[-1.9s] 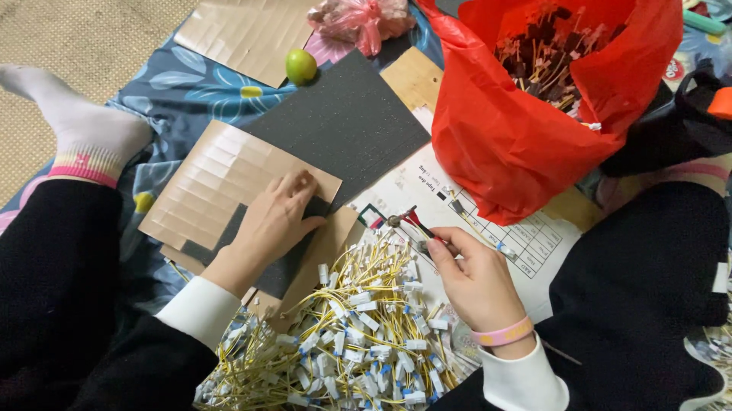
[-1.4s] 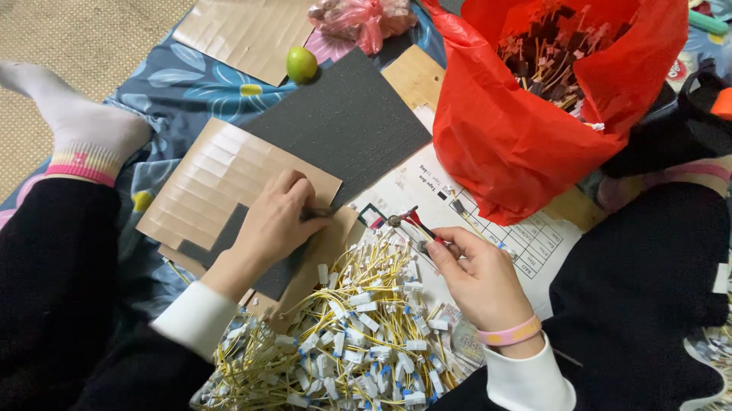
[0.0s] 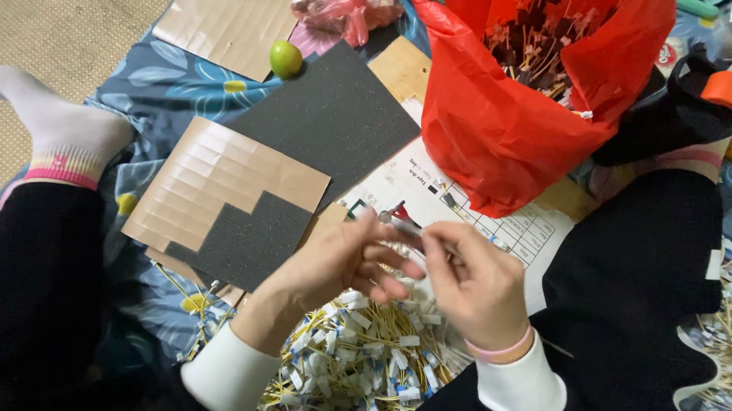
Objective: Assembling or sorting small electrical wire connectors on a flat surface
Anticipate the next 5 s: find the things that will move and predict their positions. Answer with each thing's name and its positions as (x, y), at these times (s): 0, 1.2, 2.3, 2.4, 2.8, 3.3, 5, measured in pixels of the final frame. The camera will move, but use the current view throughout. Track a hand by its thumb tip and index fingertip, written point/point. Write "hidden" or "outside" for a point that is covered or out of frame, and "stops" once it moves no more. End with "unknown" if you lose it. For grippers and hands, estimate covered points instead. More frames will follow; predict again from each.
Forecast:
yellow wire with white connectors: (426, 240) (412, 263) (475, 244) stops
small gray foam square: (406, 231) (397, 262) (454, 224) stops
left hand: (369, 205)/(415, 243) (395, 291)/(416, 234) (377, 293)/(387, 276) (389, 235)/(399, 214) (397, 187)/(400, 186) (253, 228)/(249, 197) (387, 317)/(394, 288)
right hand: (427, 243)/(423, 231) (421, 271)/(404, 268) (376, 305)/(348, 276) (395, 267)/(372, 244) (417, 227)/(410, 195) (424, 238)/(418, 199) (308, 316)/(292, 246)

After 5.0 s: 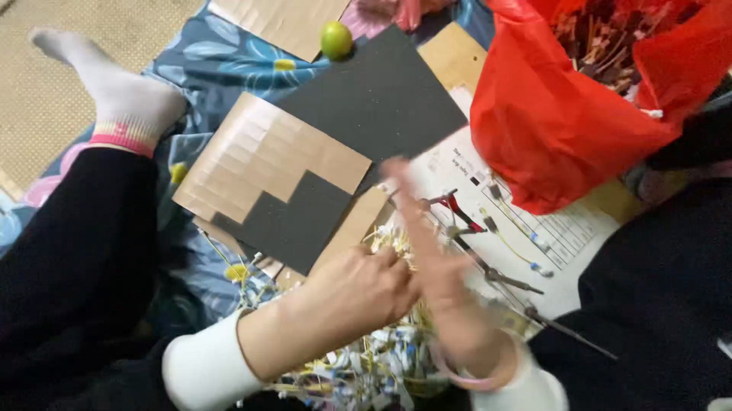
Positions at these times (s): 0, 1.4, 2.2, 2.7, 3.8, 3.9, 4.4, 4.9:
yellow wire with white connectors: hidden (453, 255) (463, 248) (465, 248) (481, 247) (476, 256) (464, 272) (454, 280)
small gray foam square: hidden (447, 258) (455, 246) (456, 245) (463, 231) (455, 242) (446, 262) (443, 266)
left hand: (431, 324)/(441, 296) (436, 266)/(438, 261) (452, 251)/(446, 251) (448, 248)/(444, 250) (440, 246)/(448, 289) (423, 206)/(457, 252) (448, 278)/(454, 230) (424, 234)/(452, 232)
right hand: (349, 316)/(338, 246) (455, 276)/(459, 249) (469, 260)/(463, 265) (471, 261)/(466, 262) (481, 251)/(485, 239) (478, 268)/(479, 253) (465, 281)/(461, 275) (456, 293)/(452, 294)

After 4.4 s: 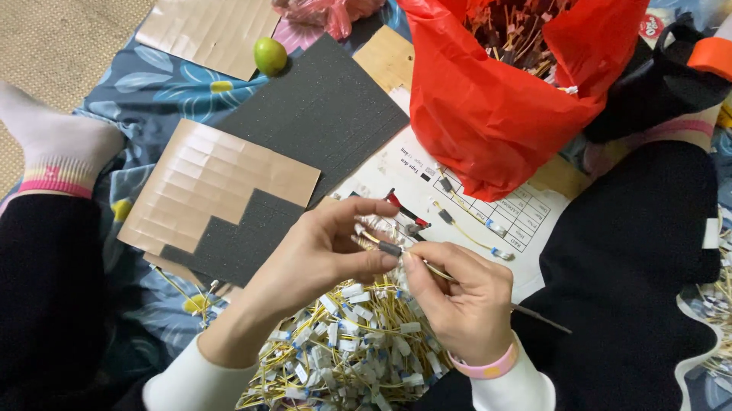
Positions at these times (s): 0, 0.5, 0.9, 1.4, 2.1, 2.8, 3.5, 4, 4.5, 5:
yellow wire with white connectors: (409, 256) (400, 266) (401, 282) (403, 284) (493, 240) stops
yellow wire with white connectors: hidden hidden hidden hidden (345, 282) (407, 215) (415, 219) (411, 217) (410, 222) (411, 224)
small gray foam square: (390, 249) (386, 253) (387, 283) (420, 259) (469, 224) stops
small gray foam square: hidden hidden hidden hidden (261, 200) (261, 200) (261, 200) (253, 207) (401, 229) (404, 228)
left hand: (392, 265)/(398, 215) (361, 224)/(395, 217) (386, 300)/(396, 271) (388, 294)/(395, 283) (346, 297)/(350, 289) (329, 192)/(336, 182) (266, 215)/(257, 198) (262, 220)/(243, 199) (399, 239)/(392, 235) (400, 220)/(390, 226)
right hand: (408, 265)/(403, 260) (402, 279)/(399, 280) (414, 279)/(407, 288) (409, 273)/(404, 291) (356, 298)/(336, 260) (411, 218)/(404, 210) (429, 233)/(405, 208) (415, 228)/(406, 204) (418, 232)/(402, 213) (420, 233)/(402, 213)

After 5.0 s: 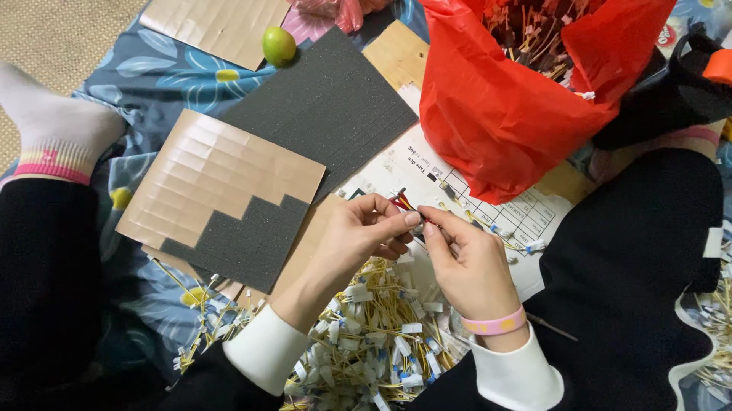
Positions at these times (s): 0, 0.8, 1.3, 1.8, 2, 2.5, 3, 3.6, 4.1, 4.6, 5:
yellow wire with white connectors: (422, 223) (434, 238) (412, 245) (416, 265) (416, 274) hidden hidden (487, 199) stops
yellow wire with white connectors: hidden hidden hidden hidden hidden hidden (426, 215) (434, 227) (425, 219) stops
small gray foam square: (416, 226) (412, 237) (401, 234) (405, 263) (428, 237) (471, 186) stops
small gray foam square: hidden hidden hidden hidden hidden (231, 217) (231, 217) (231, 217) (226, 225) (222, 232) (388, 224)
left hand: (412, 218)/(401, 223) (407, 243)/(420, 221) (381, 198)/(407, 205) (407, 289)/(430, 236) (417, 284)/(433, 252) (393, 270)/(400, 256) (402, 190)/(401, 187) (325, 193)/(332, 176) (240, 233)/(223, 211) (242, 230)/(206, 227) (387, 237)/(385, 216)
right hand: (432, 231)/(415, 211) (430, 237)/(427, 234) (419, 254)/(417, 245) (429, 265)/(420, 269) (432, 265)/(421, 273) (494, 207)/(503, 175) (426, 219)/(415, 196) (443, 245)/(424, 205) (428, 231)/(428, 216) (429, 229)/(426, 214) (427, 227)/(416, 214)

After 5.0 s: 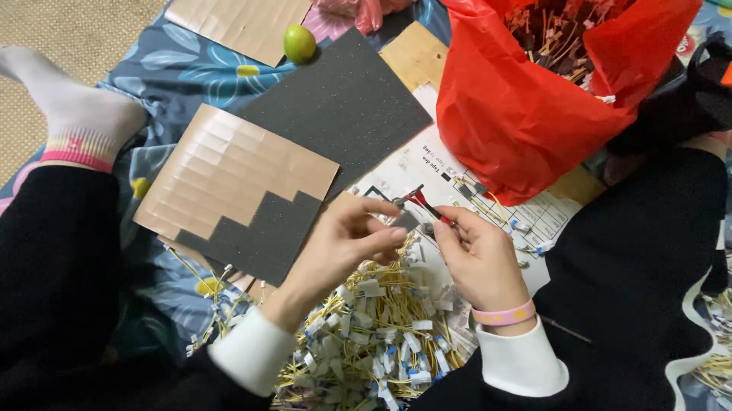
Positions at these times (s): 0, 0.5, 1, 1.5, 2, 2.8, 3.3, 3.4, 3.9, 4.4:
yellow wire with white connectors: (441, 219) (442, 220) (452, 219) (437, 236) (440, 237) (457, 230) hidden hidden hidden hidden
yellow wire with white connectors: hidden hidden hidden hidden hidden hidden (415, 254) (424, 226) (434, 213) (438, 216)
small gray foam square: (404, 223) (428, 215) (432, 210) (419, 231) (423, 232) (442, 225) hidden hidden hidden hidden
left hand: (401, 235)/(399, 215) (425, 216)/(421, 220) (406, 191)/(435, 229) (419, 243)/(414, 196) (408, 236)/(427, 206) (416, 255)/(431, 219) (449, 265)/(455, 261) (445, 207)/(444, 197) (403, 183)/(399, 189) (242, 244)/(227, 211)
right hand: (440, 226)/(429, 213) (444, 230)/(432, 214) (454, 219)/(449, 216) (434, 245)/(432, 241) (434, 250)/(427, 246) (458, 235)/(447, 235) (464, 222)/(441, 195) (458, 209)/(422, 195) (435, 221)/(431, 195) (439, 230)/(436, 209)

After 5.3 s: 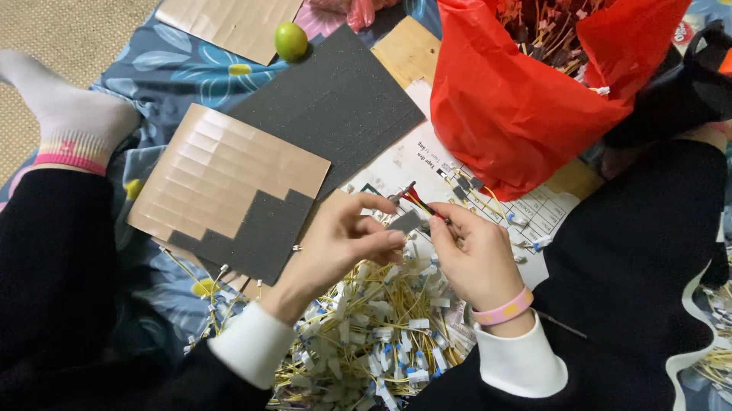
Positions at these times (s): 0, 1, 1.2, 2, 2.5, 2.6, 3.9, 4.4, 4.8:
yellow wire with white connectors: (432, 213) (443, 229) (458, 218) (420, 235) (422, 252) (423, 254) hidden hidden hidden
small gray foam square: (405, 223) (423, 215) (426, 205) (407, 226) (409, 250) (408, 252) hidden hidden hidden
left hand: (402, 237)/(397, 212) (424, 215)/(407, 225) (410, 226)/(423, 255) (385, 185)/(410, 190) (411, 271)/(429, 230) (415, 265)/(432, 232) (312, 193)/(318, 178) (271, 217)/(260, 196) (278, 215)/(252, 204)
right hand: (436, 225)/(427, 212) (438, 232)/(435, 214) (452, 211)/(444, 207) (425, 232)/(421, 231) (429, 255)/(419, 259) (428, 256)/(421, 264) (433, 226)/(422, 195) (434, 219)/(423, 202) (430, 224)/(423, 206)

